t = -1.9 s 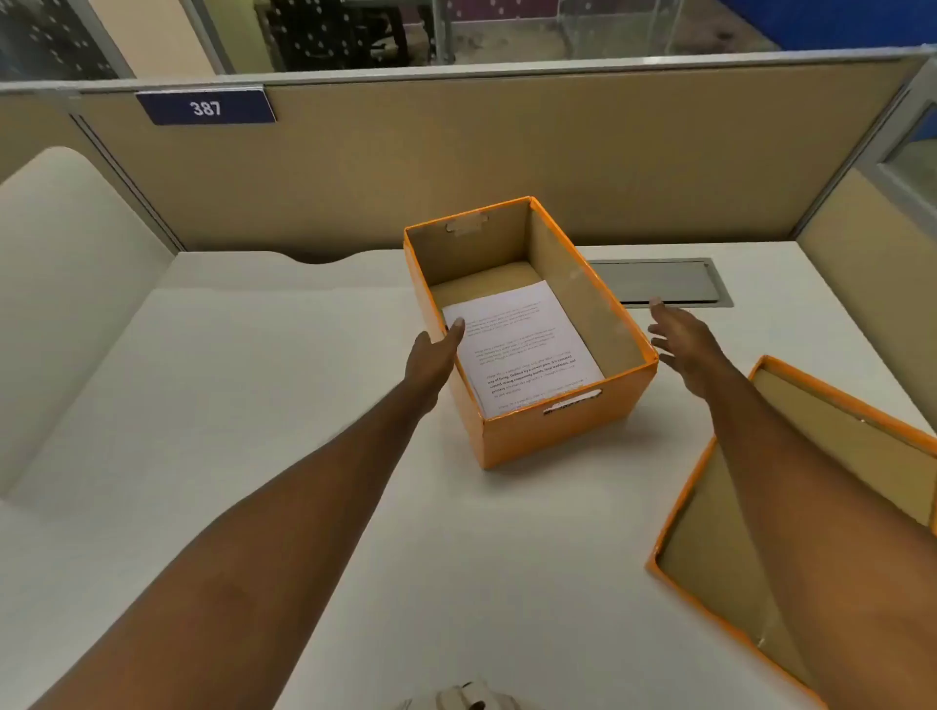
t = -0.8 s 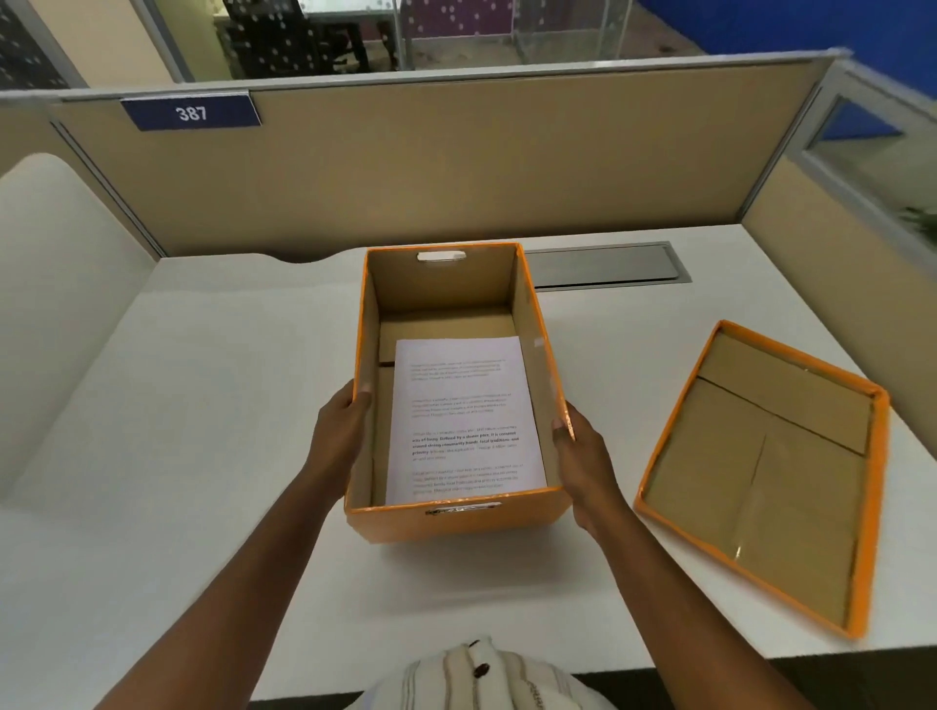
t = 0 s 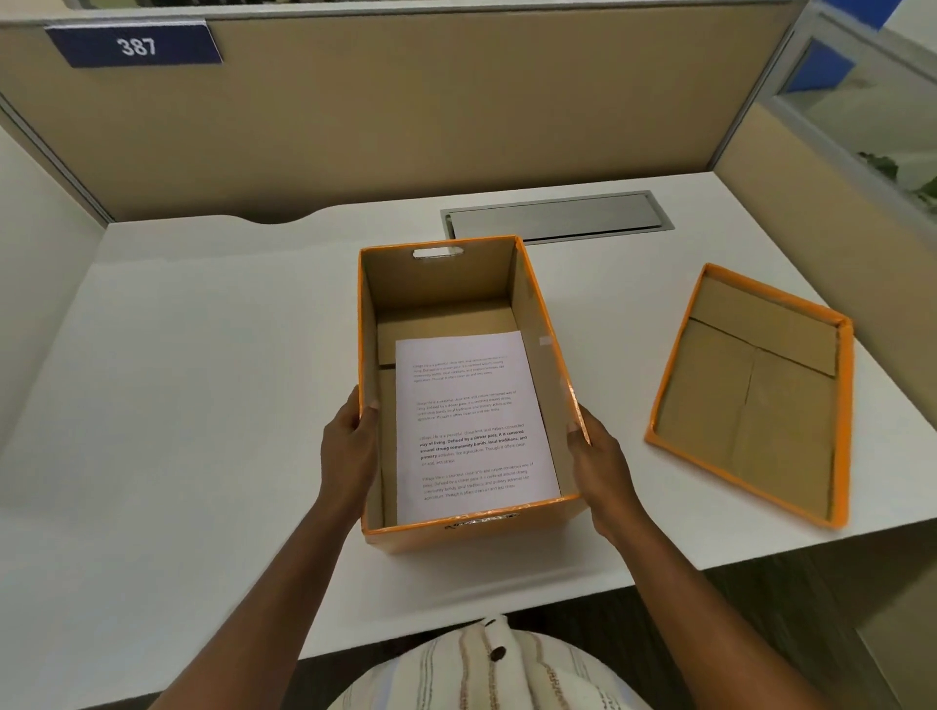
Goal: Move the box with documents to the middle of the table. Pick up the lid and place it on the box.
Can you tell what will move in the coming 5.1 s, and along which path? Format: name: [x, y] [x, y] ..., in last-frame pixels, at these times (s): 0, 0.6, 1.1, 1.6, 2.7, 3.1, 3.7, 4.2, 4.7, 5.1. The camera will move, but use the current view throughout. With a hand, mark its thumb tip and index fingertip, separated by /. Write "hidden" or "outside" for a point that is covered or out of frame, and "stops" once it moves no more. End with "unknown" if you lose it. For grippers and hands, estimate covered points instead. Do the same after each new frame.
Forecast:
orange cardboard box with documents: [466, 392] [480, 530] stops
orange box lid: [754, 389] [754, 389] [754, 389] [738, 392] [711, 347] [709, 299] [629, 221] [533, 273] [492, 325] [473, 351]
left hand: [372, 399]/[373, 380] [474, 383]/[454, 357] [687, 352]/[656, 336] [680, 372]/[664, 377] [637, 343]/[648, 337] [617, 329]/[633, 326] [752, 152]/[714, 185] [505, 231]/[491, 221] [397, 318]/[384, 294] [413, 369]/[360, 323]
right hand: [575, 420]/[570, 396] [611, 399]/[590, 411] [699, 372]/[699, 381] [798, 399]/[837, 410] [844, 362]/[847, 353] [866, 296]/[836, 280] [655, 252]/[672, 192] [610, 246]/[627, 221] [605, 341]/[619, 336] [573, 367]/[584, 360]

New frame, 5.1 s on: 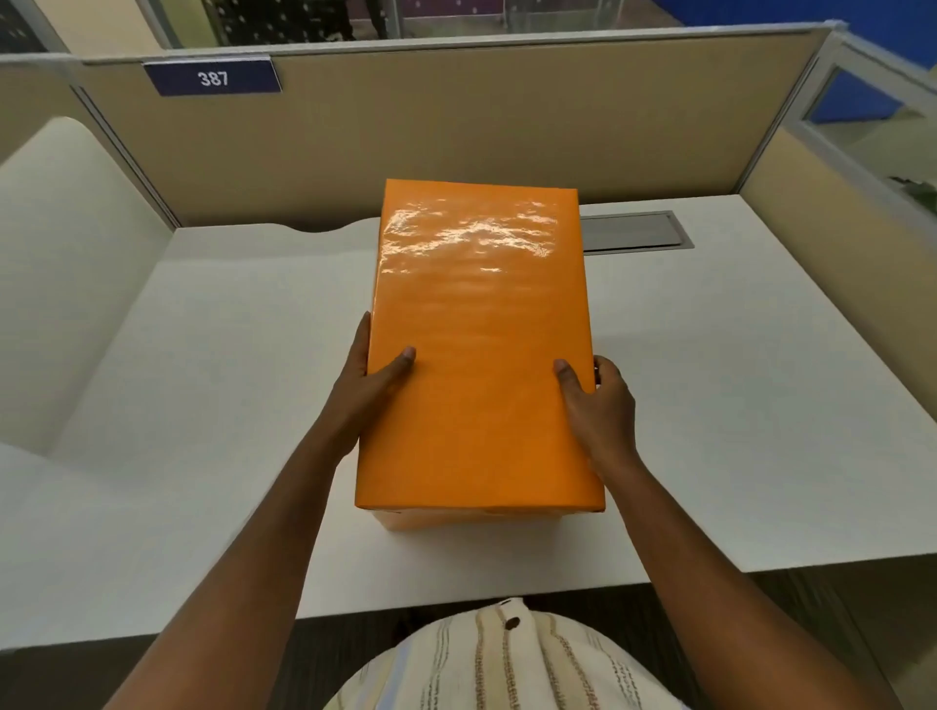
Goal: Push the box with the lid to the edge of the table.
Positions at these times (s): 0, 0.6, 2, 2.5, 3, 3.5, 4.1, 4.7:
left hand: [413, 344]/[375, 309] [399, 343]/[369, 315] [404, 281]/[378, 263] [396, 254]/[380, 245] [397, 259]/[376, 247] [400, 263]/[378, 250] [382, 334]/[361, 322] [382, 358]/[365, 338]
right hand: [564, 357]/[580, 355] [543, 339]/[556, 346] [517, 278]/[539, 253] [506, 259]/[523, 244] [507, 260]/[524, 244] [507, 261]/[525, 244] [529, 320]/[547, 299] [525, 360]/[548, 322]

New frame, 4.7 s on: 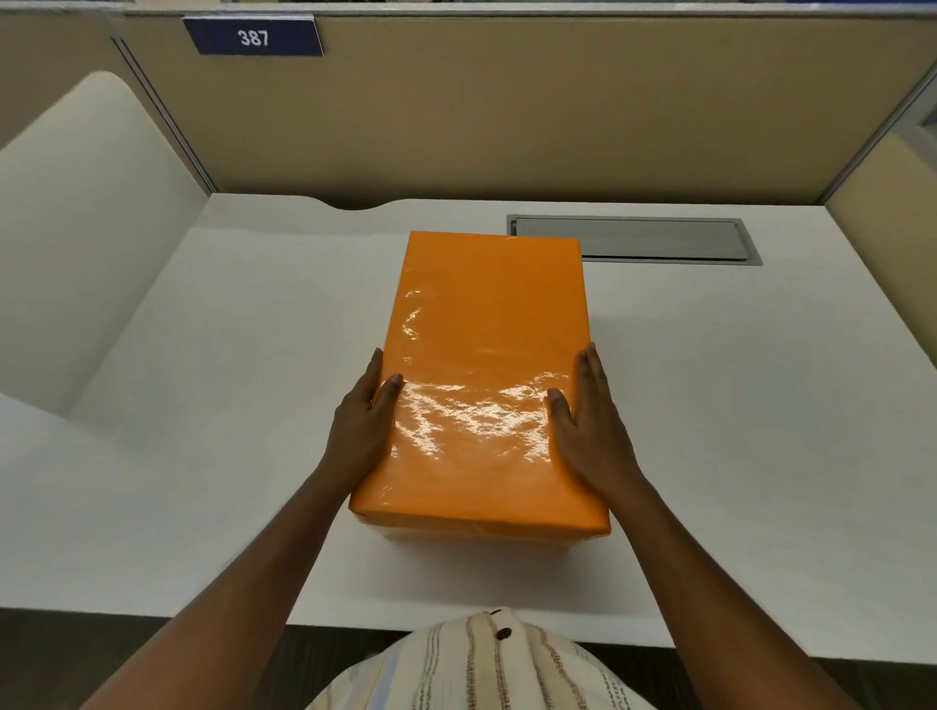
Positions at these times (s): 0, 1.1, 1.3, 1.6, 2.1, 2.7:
orange cardboard box with documents: [477, 539] [482, 540] [459, 519] [379, 447] [238, 324] [190, 302]
orange box lid: [486, 378] [490, 384] [465, 368] [382, 304] [226, 200] [182, 191]
left hand: [393, 371]/[379, 344] [355, 453]/[365, 424] [338, 433]/[345, 403] [247, 355]/[263, 336] [126, 256]/[133, 245] [73, 234]/[92, 230]
right hand: [550, 389]/[583, 347] [598, 443]/[589, 420] [577, 429]/[578, 399] [479, 359]/[486, 332] [311, 244]/[327, 228] [255, 230]/[275, 219]

